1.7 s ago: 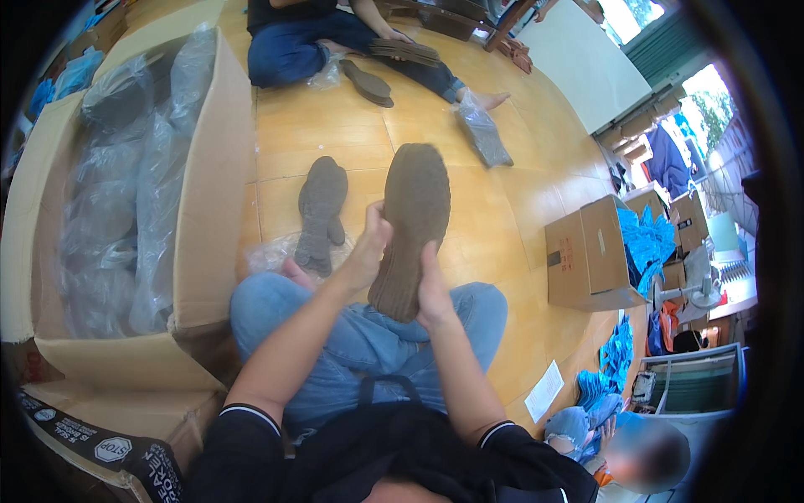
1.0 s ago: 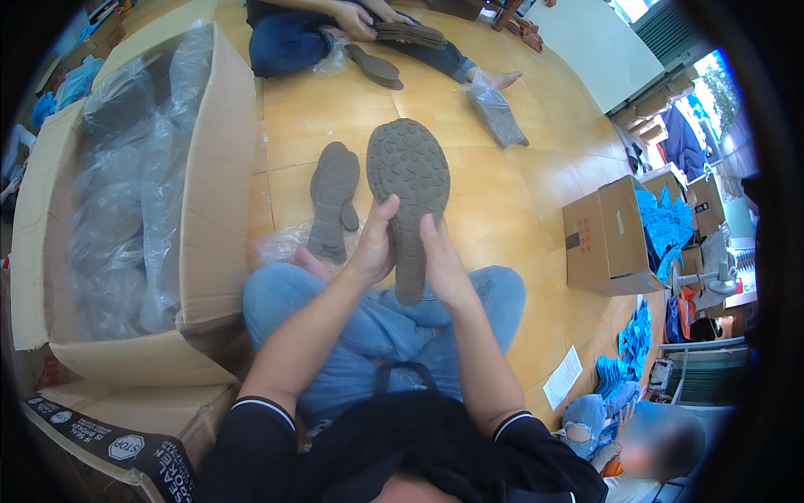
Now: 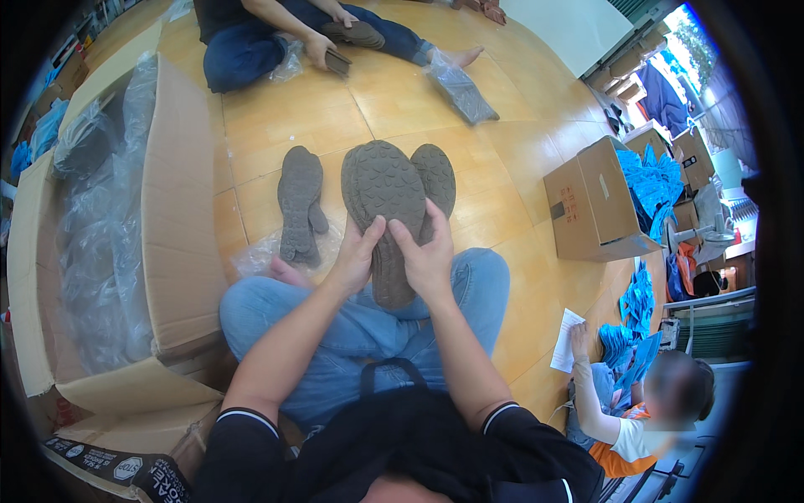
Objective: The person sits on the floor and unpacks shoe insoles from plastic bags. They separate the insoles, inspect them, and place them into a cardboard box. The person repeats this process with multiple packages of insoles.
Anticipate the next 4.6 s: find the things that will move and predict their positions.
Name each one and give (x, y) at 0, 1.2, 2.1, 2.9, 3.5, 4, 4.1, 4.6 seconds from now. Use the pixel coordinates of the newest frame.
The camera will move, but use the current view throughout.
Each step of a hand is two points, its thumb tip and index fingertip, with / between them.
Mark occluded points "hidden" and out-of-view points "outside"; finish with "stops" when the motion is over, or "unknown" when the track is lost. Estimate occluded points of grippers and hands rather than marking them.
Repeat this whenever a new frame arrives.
stack of brown insoles: (387, 214) (444, 192) (430, 217) (433, 224) (434, 212) (433, 218) (438, 216) (432, 231)
left hand: (378, 215)/(378, 193) (358, 198)/(349, 183) (359, 199)/(362, 184) (354, 216)/(375, 196) (364, 217)/(365, 195) (374, 223)/(372, 200) (372, 223)/(370, 201) (359, 206)/(370, 195)
right hand: (399, 222)/(428, 198) (447, 189)/(447, 185) (442, 210)/(423, 200) (447, 216)/(427, 211) (439, 215)/(443, 200) (433, 220)/(442, 205) (443, 219)/(446, 205) (452, 226)/(426, 211)

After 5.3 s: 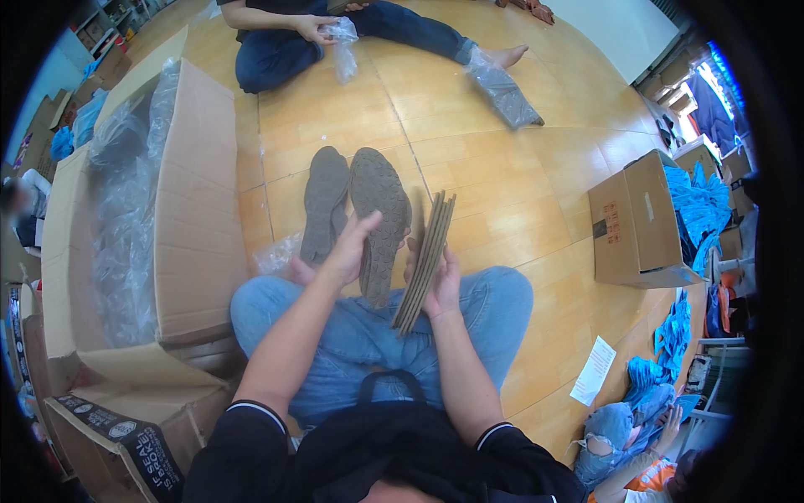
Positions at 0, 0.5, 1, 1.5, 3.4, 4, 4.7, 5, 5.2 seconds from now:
stack of brown insoles: (426, 262) (414, 245) (429, 255) (422, 248) (543, 292) stops
few brown insoles: (379, 220) (346, 198) (370, 204) (375, 208) (390, 176) (323, 195) (396, 245) (308, 198) (49, 408)
left hand: (374, 212)/(394, 207) (341, 188)/(362, 187) (366, 201)/(378, 194) (363, 201)/(389, 202) (393, 222)/(388, 215) (338, 209)/(365, 179) (315, 230)/(331, 214) (290, 221)/(277, 200) (53, 412)/(42, 382)
right hand: (451, 244)/(419, 232) (431, 236)/(417, 226) (457, 236)/(419, 228) (454, 236)/(419, 224) (528, 302)/(557, 296) stops

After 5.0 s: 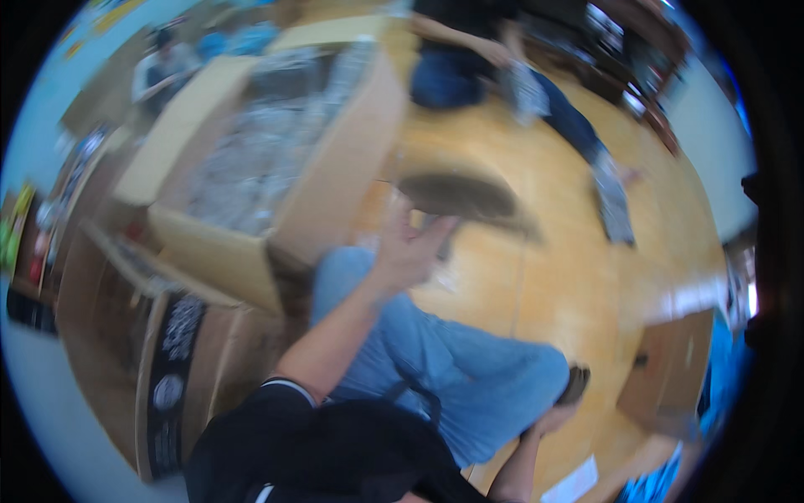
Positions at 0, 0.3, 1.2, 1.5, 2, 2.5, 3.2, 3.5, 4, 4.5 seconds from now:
stack of brown insoles: (573, 384) (574, 383) (530, 276) (457, 242) (469, 250) (551, 246) (540, 270) stops
stack of brown insoles: (437, 224) (437, 224) (437, 224) (437, 224) (437, 224) (437, 224) (441, 230) (454, 232) (484, 195) (456, 239)
few brown insoles: (462, 201) (132, 202) hidden hidden hidden hidden hidden hidden hidden hidden
left hand: (440, 210)/(440, 190) (134, 207)/(148, 177) (504, 284)/(528, 266) (424, 234)/(466, 216) (437, 222)/(497, 223) (434, 204)/(426, 205) (429, 221)/(430, 232) (451, 213)/(460, 228) (468, 225)/(478, 202) (412, 260)/(470, 198)
right hand: (558, 389)/(579, 390) (557, 387)/(583, 393) (513, 317)/(573, 294) (545, 329)/(533, 302) (507, 323)/(542, 294) (544, 268)/(532, 270) (451, 219)/(470, 229) (456, 218)/(471, 227) (474, 235)/(531, 209) (551, 311)/(526, 269)

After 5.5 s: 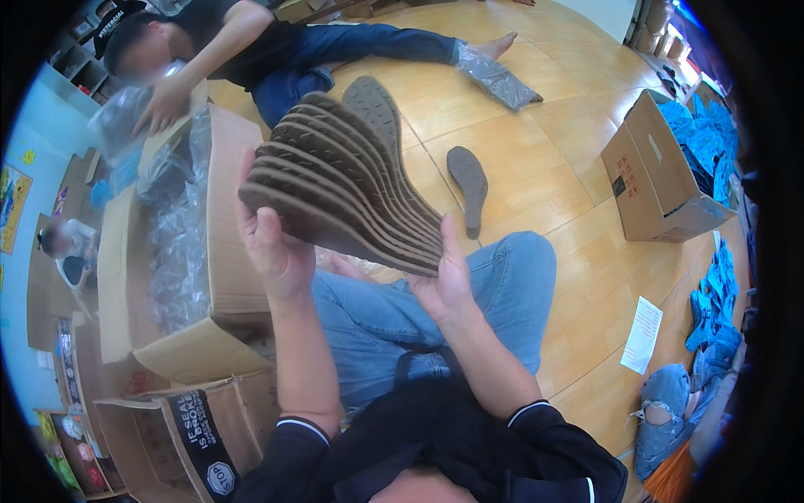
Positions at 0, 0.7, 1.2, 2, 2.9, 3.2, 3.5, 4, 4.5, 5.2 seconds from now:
stack of brown insoles: (345, 189) (348, 235) (301, 237) (259, 262) (378, 226) (252, 247) (259, 256) (353, 261) (311, 149) (247, 185)
left hand: (258, 214)/(237, 156) (273, 249)/(317, 194) (259, 251)/(297, 201) (296, 248)/(341, 201) (340, 248)/(393, 219) (304, 235)/(324, 195) (392, 253)/(366, 203) (453, 286)/(471, 261) (398, 226)/(397, 188) (370, 211)/(398, 192)
right hand: (451, 217)/(411, 208) (461, 220)/(443, 218) (495, 195)/(479, 195) (454, 227)/(449, 212) (472, 262)/(474, 207) (499, 218)/(454, 197) (475, 222)/(444, 216) (475, 221)/(445, 226) (404, 199)/(434, 152) (391, 203)/(394, 188)

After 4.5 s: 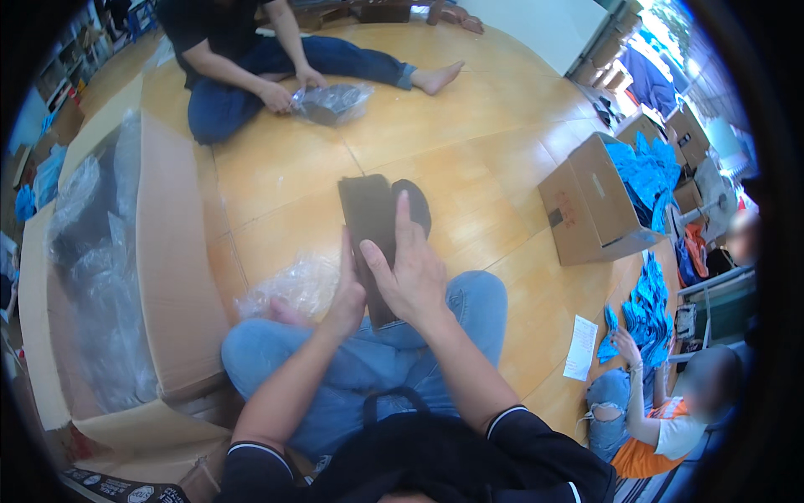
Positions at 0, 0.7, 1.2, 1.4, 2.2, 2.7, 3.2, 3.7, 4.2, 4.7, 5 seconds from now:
stack of brown insoles: (374, 245) (354, 248) (371, 249) (387, 248) (375, 239) (373, 245) (366, 253) (367, 248) (366, 247) (363, 248) (364, 255)
left hand: (368, 281)/(353, 231) (332, 262)/(358, 237) (350, 263)/(367, 240) (356, 264)/(368, 243) (338, 249)/(338, 234) (351, 253)/(342, 241) (356, 254)/(343, 237) (342, 245)/(337, 235) (348, 249)/(339, 236) (336, 242)/(332, 234) (342, 248)/(336, 236)
right hand: (372, 249)/(407, 198) (361, 256)/(360, 236) (426, 246)/(435, 224) (429, 249)/(425, 230) (408, 233)/(403, 223) (398, 236)/(392, 230) (387, 245)/(401, 229) (392, 240)/(419, 215) (391, 238)/(418, 216) (400, 235)/(422, 219) (374, 253)/(404, 227)

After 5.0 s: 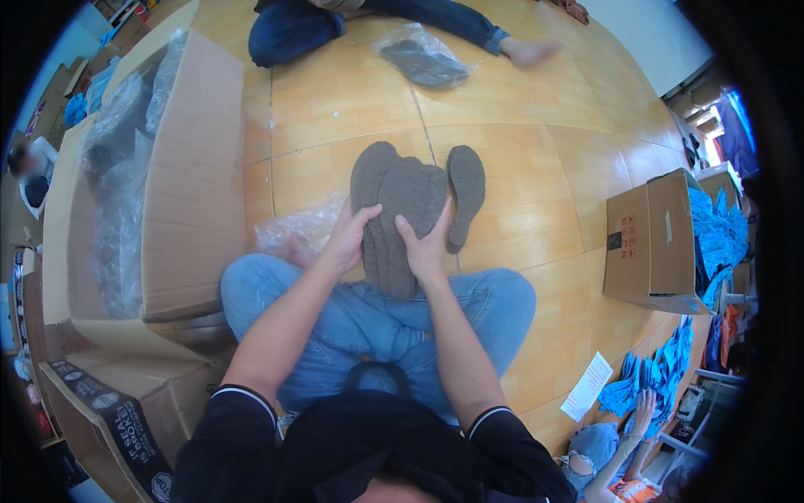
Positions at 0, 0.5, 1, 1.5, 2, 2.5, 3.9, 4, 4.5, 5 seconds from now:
stack of brown insoles: (398, 216) (399, 211) (404, 210) (408, 211) (378, 207) (385, 254) (404, 269) (388, 274) (395, 247) (382, 236)
left hand: (375, 202)/(375, 188) (383, 205)/(382, 190) (366, 193)/(385, 190) (367, 192)/(388, 190) (331, 198)/(346, 180) (363, 260)/(356, 235) (335, 268)/(358, 242) (365, 271)/(372, 244) (370, 232)/(389, 221) (354, 228)/(363, 206)
right hand: (410, 216)/(451, 198) (405, 217)/(450, 196) (421, 213)/(460, 196) (431, 212)/(449, 193) (432, 208)/(442, 192) (428, 238)/(405, 220) (449, 249)/(417, 237) (403, 260)/(392, 241) (418, 250)/(425, 235) (418, 250)/(423, 226)

